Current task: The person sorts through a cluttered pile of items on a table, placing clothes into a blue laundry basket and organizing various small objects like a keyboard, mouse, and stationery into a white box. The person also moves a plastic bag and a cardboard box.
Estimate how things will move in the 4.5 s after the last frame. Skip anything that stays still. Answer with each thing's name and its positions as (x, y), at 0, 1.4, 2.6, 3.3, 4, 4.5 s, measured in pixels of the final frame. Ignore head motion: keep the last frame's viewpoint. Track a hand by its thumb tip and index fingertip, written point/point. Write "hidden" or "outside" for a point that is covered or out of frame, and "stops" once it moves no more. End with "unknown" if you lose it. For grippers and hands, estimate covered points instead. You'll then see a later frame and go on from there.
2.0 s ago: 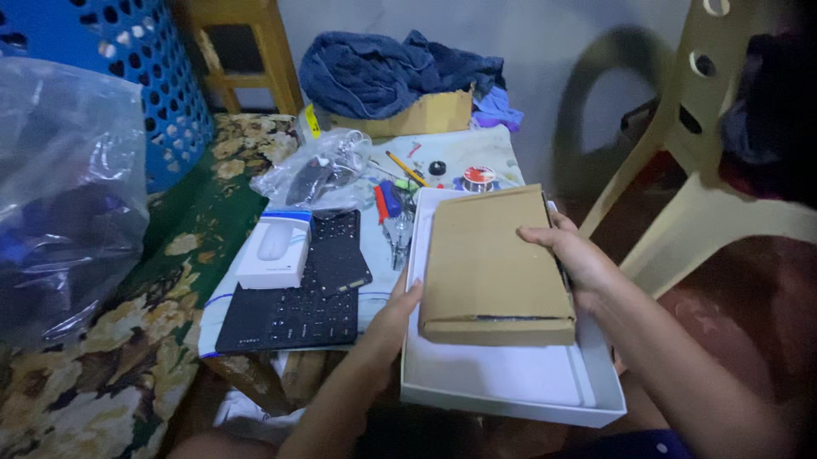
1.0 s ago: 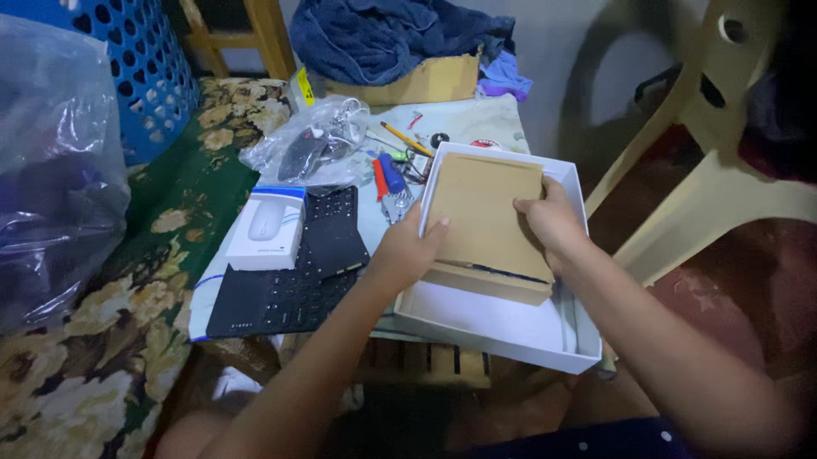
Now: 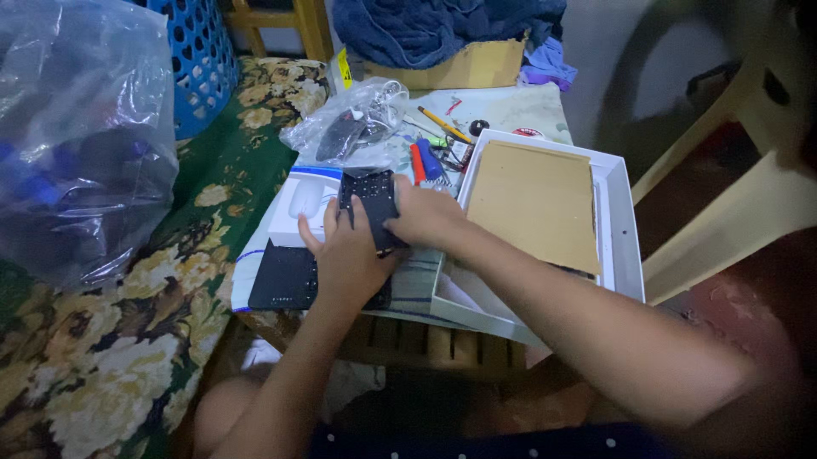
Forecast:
black SSD drive: (387, 227) (505, 154) (519, 151) (509, 141) stops
white and blue mouse box: (304, 204) (310, 202) (538, 192) (527, 176) (511, 179) (511, 179)
black keyboard: (319, 249) (319, 249) (319, 249) (319, 249) (343, 240) (317, 217)
left hand: (404, 255)/(351, 195) (341, 230)/(253, 187) (510, 224)/(494, 150) (490, 205)/(461, 146) (315, 245)/(261, 260) (251, 200)/(277, 205)
right hand: (391, 224)/(398, 178) (505, 166)/(508, 145) (554, 162)/(553, 149) (543, 164)/(551, 153) (509, 201)/(523, 152) (386, 246)/(358, 205)

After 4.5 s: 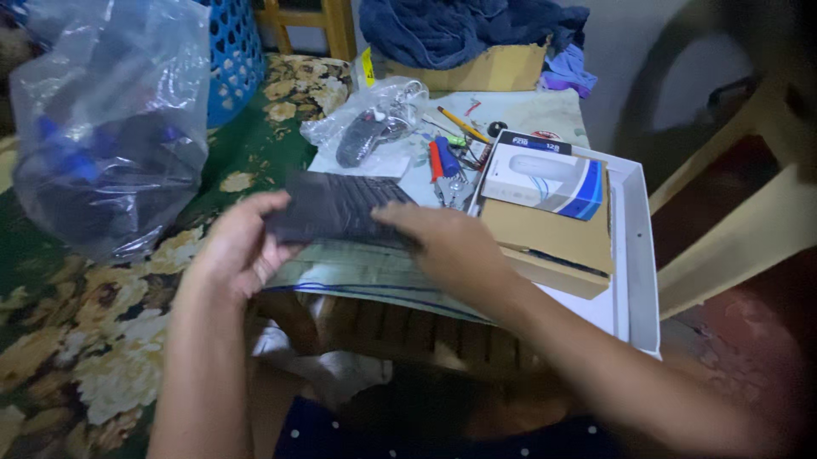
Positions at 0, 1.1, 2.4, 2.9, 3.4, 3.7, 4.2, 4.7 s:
black SSD drive: (534, 144) (534, 144) (534, 144) (529, 148) (526, 152) (527, 141) (669, 155) (675, 164)
white and blue mouse box: (544, 181) hidden (526, 180) (505, 129) (591, 150) stops
black keyboard: (345, 210) (540, 197) (404, 221) (405, 221) (414, 234) (441, 233) (560, 220) (575, 228)
left hand: (276, 195)/(300, 201) (471, 176)/(472, 167) (339, 195)/(359, 200) (342, 195)/(358, 200) (355, 203)/(373, 210) (378, 198)/(395, 206) (480, 177)/(479, 178) (491, 185)/(482, 163)
right hand: (406, 244)/(382, 204) (593, 195)/(577, 190) (511, 183)/(530, 144) (506, 176)/(543, 114) (528, 158)/(543, 133) (546, 162)/(550, 149) (664, 171)/(666, 155) (662, 176)/(657, 172)

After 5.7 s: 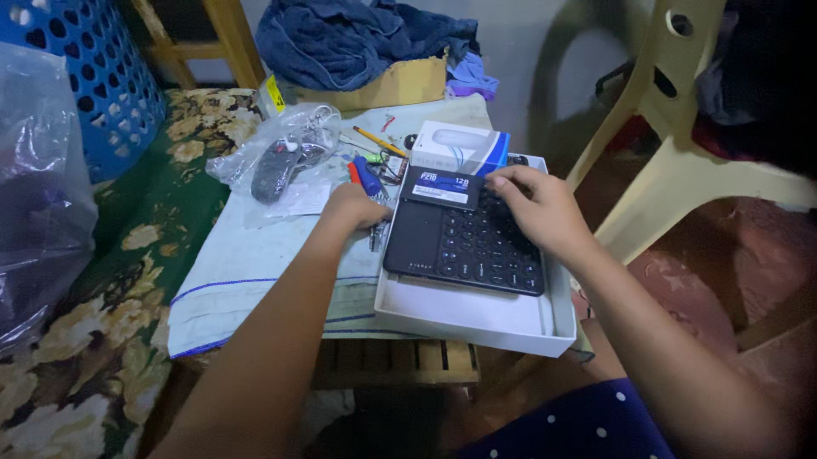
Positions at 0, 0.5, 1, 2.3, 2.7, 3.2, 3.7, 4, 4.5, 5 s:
white open box: (477, 260) (477, 260) (477, 260) (484, 257) (456, 247) (428, 249) (428, 249) (428, 249) (428, 249) (395, 263)
red-handled metal tool: (369, 207) (332, 209) (463, 261) (246, 279) stops
blue-handled screwdriver: (368, 176) (368, 176) (368, 176) (368, 176) (368, 176) (352, 164) (401, 251) (399, 280) (288, 307) (288, 307)
left hand: (392, 214)/(358, 206) (350, 227)/(335, 227) (455, 302)/(478, 213) (409, 265)/(392, 230) (364, 200)/(387, 208) (371, 177)/(340, 169) (388, 283)/(402, 240) (380, 308)/(391, 261) (313, 232)/(297, 229) (283, 233)/(276, 242)
right hand: (495, 180)/(490, 179) (490, 187)/(486, 179) (506, 185)/(488, 202) (570, 258)/(575, 227) (508, 282)/(522, 241) (502, 229)/(513, 208) (445, 267)/(439, 214) (420, 311)/(417, 263) (499, 252)/(496, 222) (508, 200)/(513, 199)

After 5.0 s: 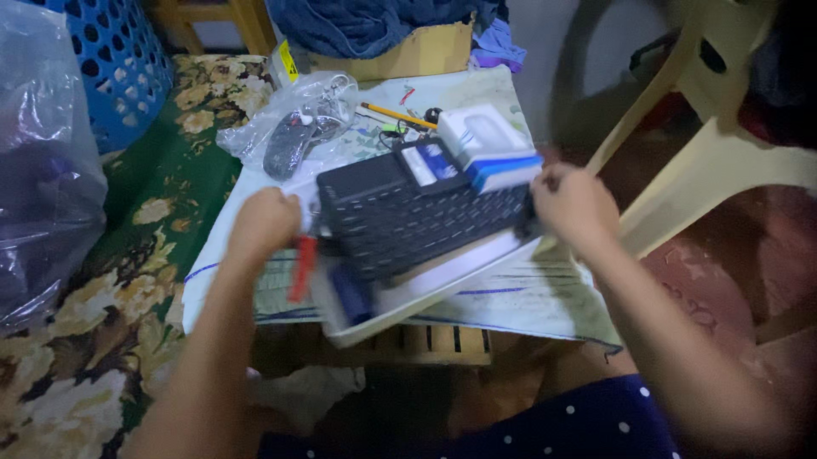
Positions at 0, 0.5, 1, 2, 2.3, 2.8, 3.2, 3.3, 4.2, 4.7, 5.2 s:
white open box: (415, 242) (380, 250) stops
flat brown cardboard box: (440, 259) (395, 271) stops
spool of solder wire: hidden (486, 116) (486, 48) (394, 291) (362, 302) (327, 299) (316, 303) (314, 300) (331, 298) stops
left hand: (294, 204)/(285, 213) (282, 186)/(265, 177) (232, 214)/(226, 194) (376, 316)/(372, 275) (343, 330)/(341, 283) (312, 324)/(307, 286) (311, 317)/(292, 294) (310, 320)/(288, 289) (314, 305)/(310, 287) (319, 319)/(311, 313) (334, 314)/(306, 307)
right hand: (535, 182)/(539, 182) (490, 126)/(490, 90) (466, 64)/(481, 36) (404, 314)/(401, 274) (390, 299)/(381, 276) (469, 94)/(475, 70) (334, 326)/(315, 291) (333, 327)/(312, 292) (353, 270)/(353, 264) (373, 261)/(357, 252) (372, 275)/(362, 270)

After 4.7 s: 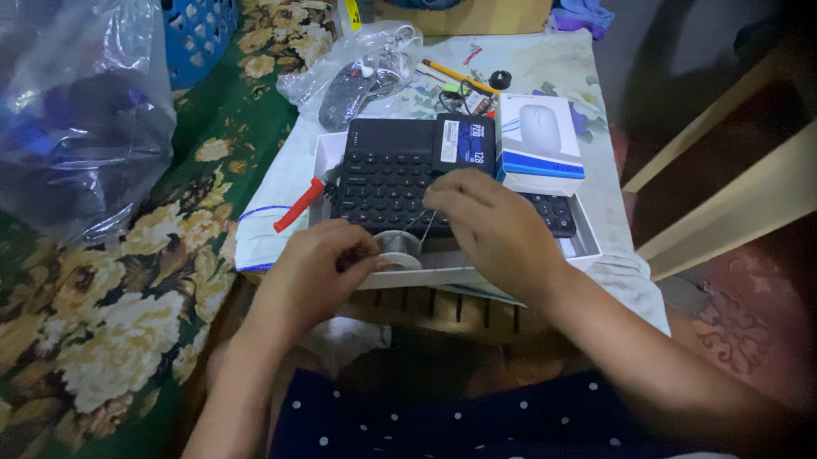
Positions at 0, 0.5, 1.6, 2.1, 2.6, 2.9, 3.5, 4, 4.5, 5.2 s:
spool of solder wire: (397, 251) (396, 247) (353, 115) (398, 118) (476, 127) (459, 150) (468, 147) (482, 156) (417, 159) (391, 248)
left hand: (379, 264)/(372, 257) (394, 262)/(366, 250) (327, 117)/(361, 117) (370, 104)/(382, 107) (440, 174)/(439, 160) (414, 133)/(411, 131) (427, 142)/(411, 156) (446, 145)/(439, 151) (388, 154)/(415, 145) (333, 241)/(330, 218)
right hand: (450, 216)/(435, 204) (445, 230)/(434, 223) (478, 160)/(466, 155) (461, 147)/(417, 161) (480, 129)/(467, 140) (484, 135)/(459, 153) (504, 93)/(471, 126) (497, 123)/(460, 146) (419, 143)/(426, 144) (396, 261)/(387, 229)

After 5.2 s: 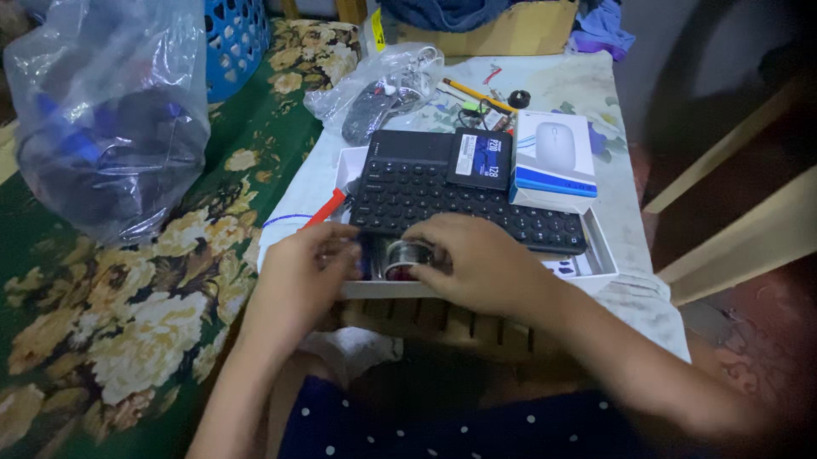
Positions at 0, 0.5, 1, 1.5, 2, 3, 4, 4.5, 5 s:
spool of solder wire: (407, 260) (379, 262) (364, 240) (364, 240) (364, 240) (364, 240) (364, 240) hidden hidden
small plug adapter: (495, 120) (495, 120) (495, 120) (492, 67) (437, 219) (406, 244) (406, 244) hidden hidden
yellow pencil and white stick: (479, 96) (479, 96) (479, 96) (479, 96) (479, 96) (487, 75) (525, 12) (491, 197) (486, 225)
left hand: (355, 254)/(353, 233) (363, 272)/(370, 253) (417, 153)/(412, 144) (397, 163)/(395, 153) (371, 237)/(371, 213) (360, 191)/(360, 188) (352, 180)/(346, 156) (438, 197)/(430, 174) (450, 245)/(436, 218)
right hand: (414, 274)/(406, 244) (440, 219)/(431, 210) (495, 92)/(497, 95) (493, 81)/(506, 90) (439, 221)/(438, 210) (528, 98)/(531, 99) (564, 67)/(567, 78) (539, 212)/(538, 219) (534, 249)/(526, 225)

